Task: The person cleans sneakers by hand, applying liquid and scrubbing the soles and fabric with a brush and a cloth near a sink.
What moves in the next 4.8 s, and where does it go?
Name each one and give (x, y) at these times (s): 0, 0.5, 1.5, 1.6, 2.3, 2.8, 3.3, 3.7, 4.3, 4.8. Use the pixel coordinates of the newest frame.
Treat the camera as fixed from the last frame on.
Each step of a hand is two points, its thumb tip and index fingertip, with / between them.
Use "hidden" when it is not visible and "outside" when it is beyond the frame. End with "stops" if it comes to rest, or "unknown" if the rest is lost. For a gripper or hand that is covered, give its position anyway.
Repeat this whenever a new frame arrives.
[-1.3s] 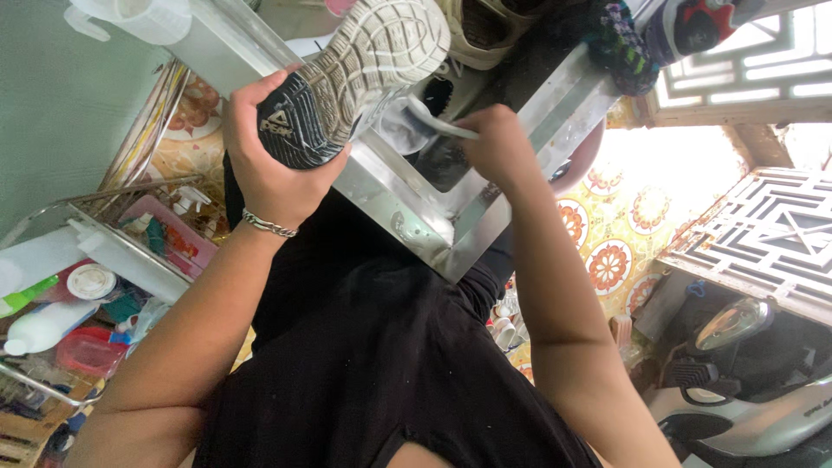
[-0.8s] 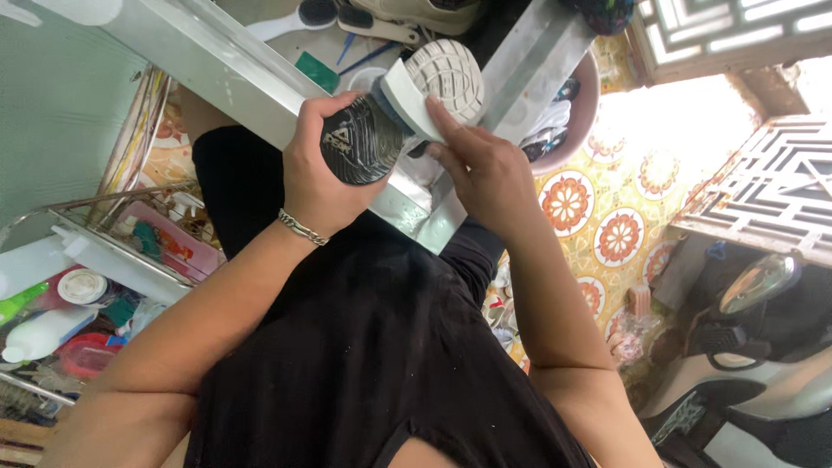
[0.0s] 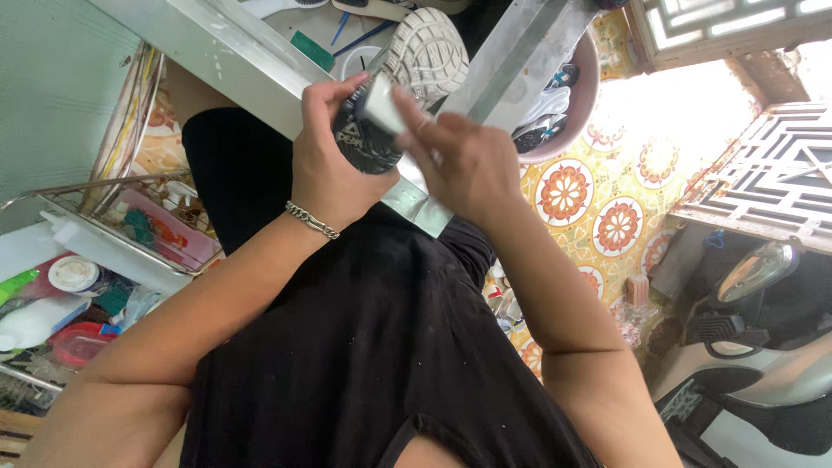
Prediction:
sneaker with white and black sole: (403, 81) (401, 82) (404, 86) (397, 86) stops
white scrub brush: (389, 108) (396, 105) (392, 98) (362, 144) (396, 100) (389, 127) (373, 167) (424, 113) stops
left hand: (405, 155)/(348, 88) (396, 162)/(359, 85) (403, 163)/(355, 95) (409, 160)/(351, 91) (396, 167)/(367, 82) (394, 167)/(361, 81) (400, 151)/(372, 83) (390, 156)/(372, 85) (379, 165)/(367, 94) (371, 161)/(360, 90)
right hand: (402, 143)/(397, 99) (417, 131)/(407, 98) (410, 134)/(393, 98) (404, 153)/(381, 119) (405, 136)/(385, 95) (407, 138)/(389, 108) (409, 163)/(392, 133) (425, 145)/(418, 104) (428, 156)/(410, 120) (424, 153)/(414, 112)

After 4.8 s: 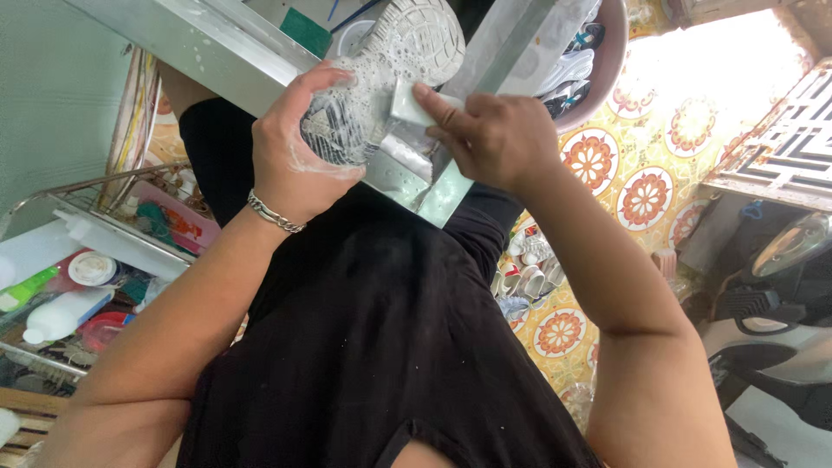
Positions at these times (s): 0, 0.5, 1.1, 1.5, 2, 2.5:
sneaker with white and black sole: (382, 78) (375, 76) (373, 80) (373, 88) (371, 92) (391, 101)
white scrub brush: (416, 105) (385, 124) (366, 122) (319, 167) (376, 88) (421, 101)
left hand: (364, 155)/(346, 80) (362, 151)/(339, 74) (376, 154)/(328, 64) (380, 157)/(326, 68) (376, 157)/(331, 74) (380, 170)/(346, 102)
right hand: (421, 143)/(408, 99) (408, 144)/(388, 103) (395, 149)/(367, 109) (371, 162)/(347, 140) (389, 128)/(367, 83) (423, 131)/(422, 82)

